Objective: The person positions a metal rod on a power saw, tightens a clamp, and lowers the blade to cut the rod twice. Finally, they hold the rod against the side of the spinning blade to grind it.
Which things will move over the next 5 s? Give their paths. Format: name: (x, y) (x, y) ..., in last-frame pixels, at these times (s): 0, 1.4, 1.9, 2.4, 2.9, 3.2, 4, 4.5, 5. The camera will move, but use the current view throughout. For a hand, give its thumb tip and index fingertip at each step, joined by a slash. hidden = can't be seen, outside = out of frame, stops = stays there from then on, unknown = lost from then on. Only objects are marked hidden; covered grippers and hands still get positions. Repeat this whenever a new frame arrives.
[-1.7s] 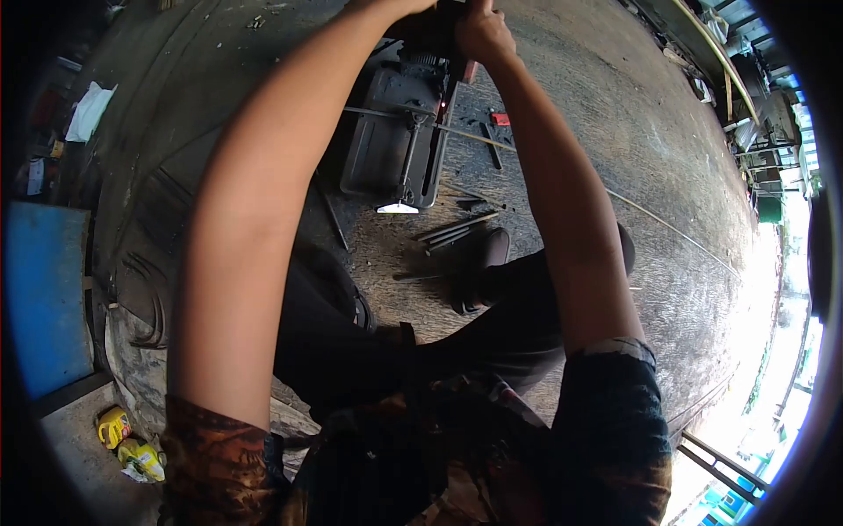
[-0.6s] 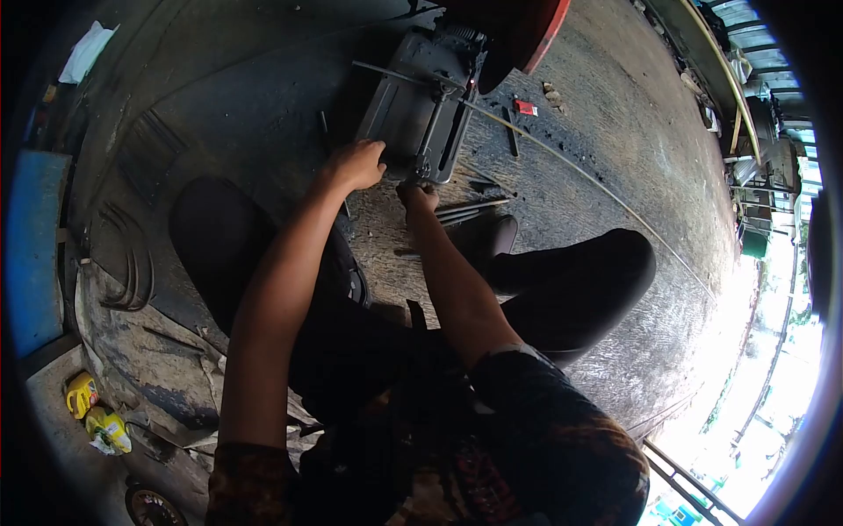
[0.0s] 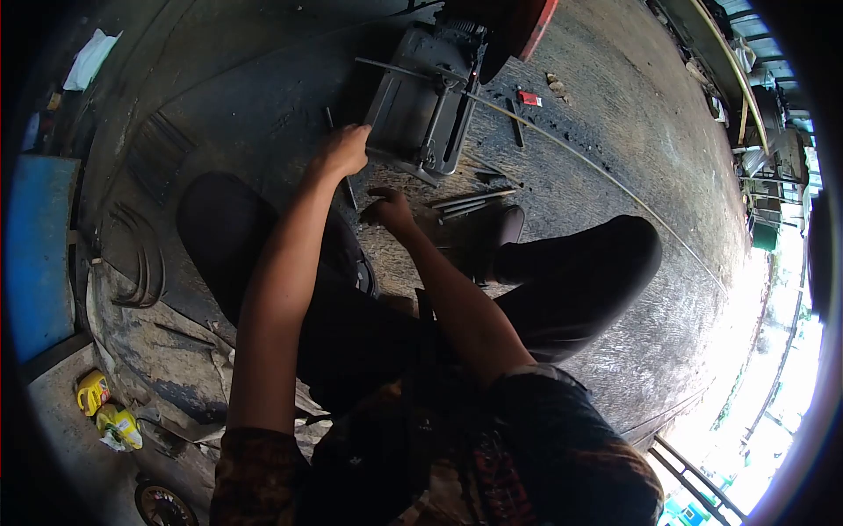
red chop saw: (511, 21) (511, 21) (511, 21) (511, 21) (511, 21) (511, 21) (511, 21) (511, 21) outside
short steel rod: (399, 71) (399, 71) (399, 71) (401, 75) (383, 84) (376, 93) (401, 113) (553, 75) (537, 123)
left hand: (359, 146)/(367, 132) (357, 158)/(362, 136) (337, 129)/(340, 106) (342, 126)/(337, 101) (340, 124)/(336, 104) (342, 130)/(337, 106) (361, 130)/(377, 81) (523, 36)/outside outside
right hand: (378, 202)/(376, 193) (379, 196)/(377, 186) (383, 109)/(387, 109) (378, 72)/(382, 62) (368, 77)/(369, 73) (368, 95)/(372, 88) (405, 129)/(410, 124) (573, 97)/(565, 97) (560, 123)/(545, 118)

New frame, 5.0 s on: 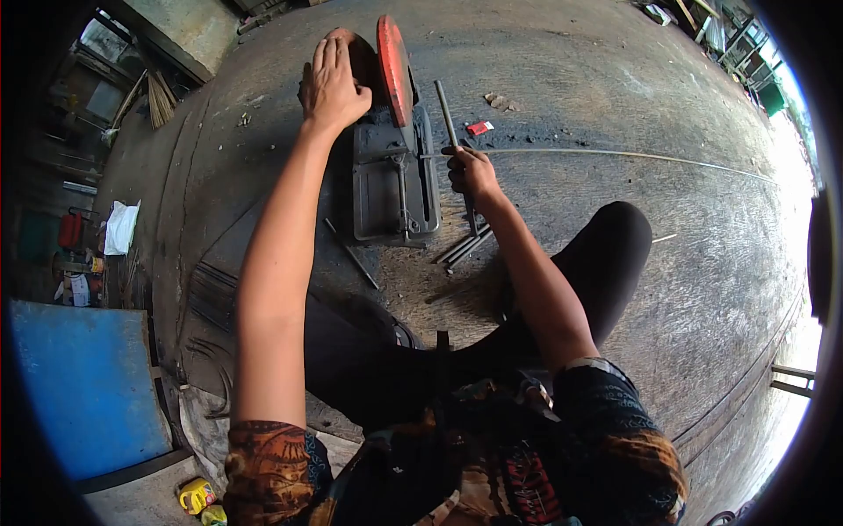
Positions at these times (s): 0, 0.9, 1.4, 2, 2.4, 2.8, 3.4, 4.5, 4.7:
red chop saw: (379, 72) (381, 88) (385, 102) (384, 101) (385, 101) (395, 102) stops
short steel rod: (457, 155) (458, 182) (457, 189) (455, 204) (452, 205) (448, 207) (439, 210) (441, 216) (437, 218)
left hand: (357, 81)/(339, 36) (360, 57)/(355, 72) (361, 85)/(354, 103) (362, 91)/(354, 102) (361, 92)/(355, 100) (385, 105)/(394, 73) (389, 121)/(408, 91) (385, 112)/(408, 75) (384, 112)/(406, 75)
right hand: (457, 148)/(444, 152) (455, 164)/(446, 176) (452, 172)/(445, 187) (445, 189)/(447, 205) (444, 192)/(445, 207) (443, 192)/(443, 206) (432, 192)/(434, 207) (434, 202)/(434, 212) (428, 198)/(427, 214)

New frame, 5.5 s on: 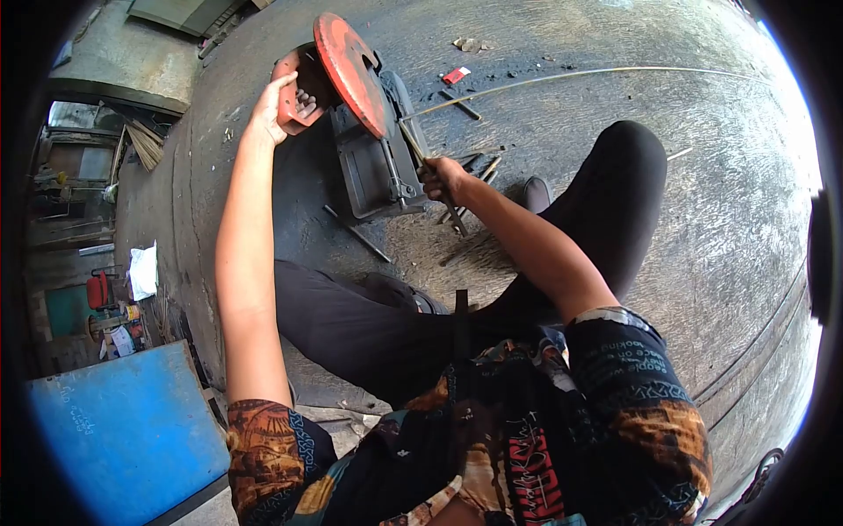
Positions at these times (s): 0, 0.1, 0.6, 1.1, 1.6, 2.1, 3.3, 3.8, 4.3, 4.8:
left hand: (297, 73)/(302, 88) (296, 75)/(299, 87) (297, 74)/(278, 75) (312, 74)/(300, 49) (313, 75)/(304, 50) (314, 76)/(307, 50) (315, 77)/(307, 52) (295, 73)/(295, 89) (299, 75)/(300, 85) (318, 75)/(312, 52)

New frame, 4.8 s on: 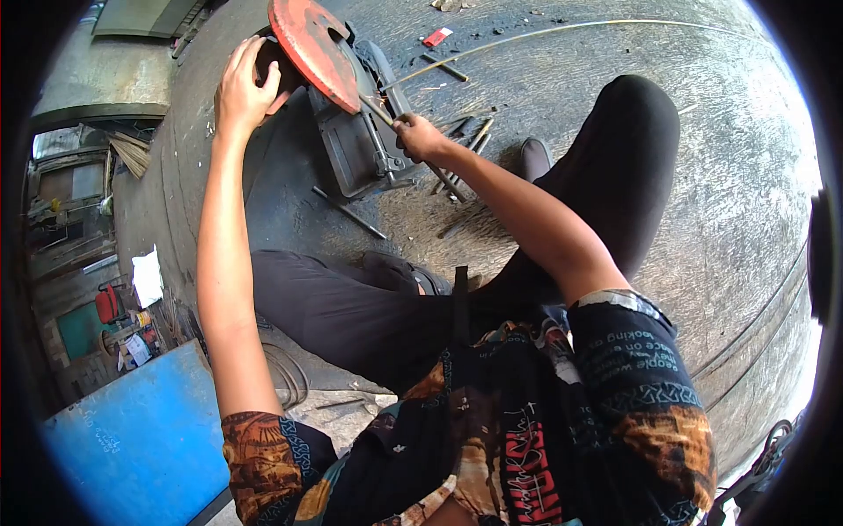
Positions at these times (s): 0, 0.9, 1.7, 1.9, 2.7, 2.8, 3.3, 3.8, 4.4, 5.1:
short steel rod: (412, 145) (419, 143) (421, 145) (417, 145) (441, 87) (443, 76) (424, 71) (425, 68) (454, 59) (442, 86)
left hand: (273, 60)/(263, 36) (279, 68)/(279, 42) (281, 72)/(280, 42) (280, 70)/(279, 42) (281, 68)/(285, 46) (280, 68)/(284, 46) (278, 65)/(285, 44) (278, 63)/(285, 42) (274, 66)/(275, 42) (253, 61)/(262, 74)
right hand: (391, 127)/(389, 132) (398, 131)/(397, 128) (400, 129)/(397, 129) (395, 134)/(396, 127) (410, 92)/(421, 89) (411, 85)/(421, 81) (402, 80)/(407, 76) (403, 80)/(410, 76) (447, 51)/(440, 42) (430, 68)/(430, 73)

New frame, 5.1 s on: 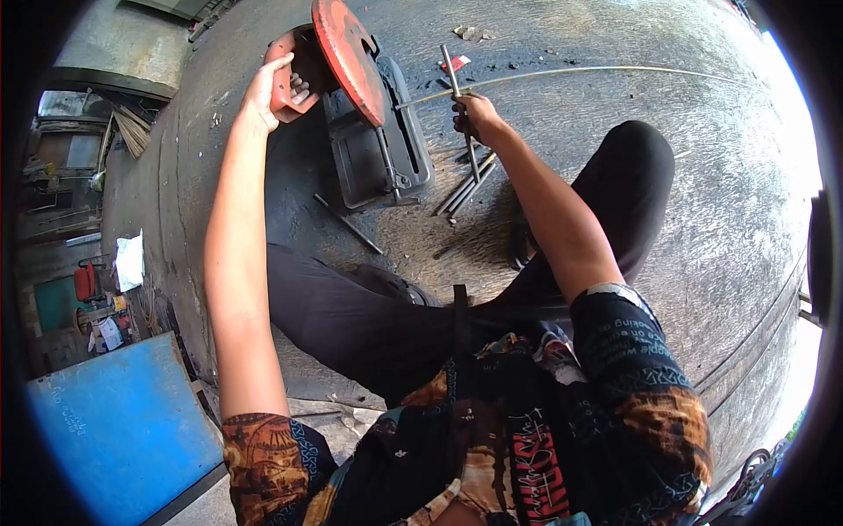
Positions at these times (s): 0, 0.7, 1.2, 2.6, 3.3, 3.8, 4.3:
short steel rod: (462, 113) (447, 138) (439, 155) stops
left hand: (292, 56)/(296, 72) (292, 59)/(296, 65) (319, 63)/(316, 32) (320, 65)/(316, 35) unknown
right hand: (453, 94)/(452, 99) (438, 119)/(431, 128) (423, 132)/(420, 147) (426, 149)/(426, 153) (431, 149)/(429, 148) (428, 148)/(428, 149) (416, 146)/(416, 136)

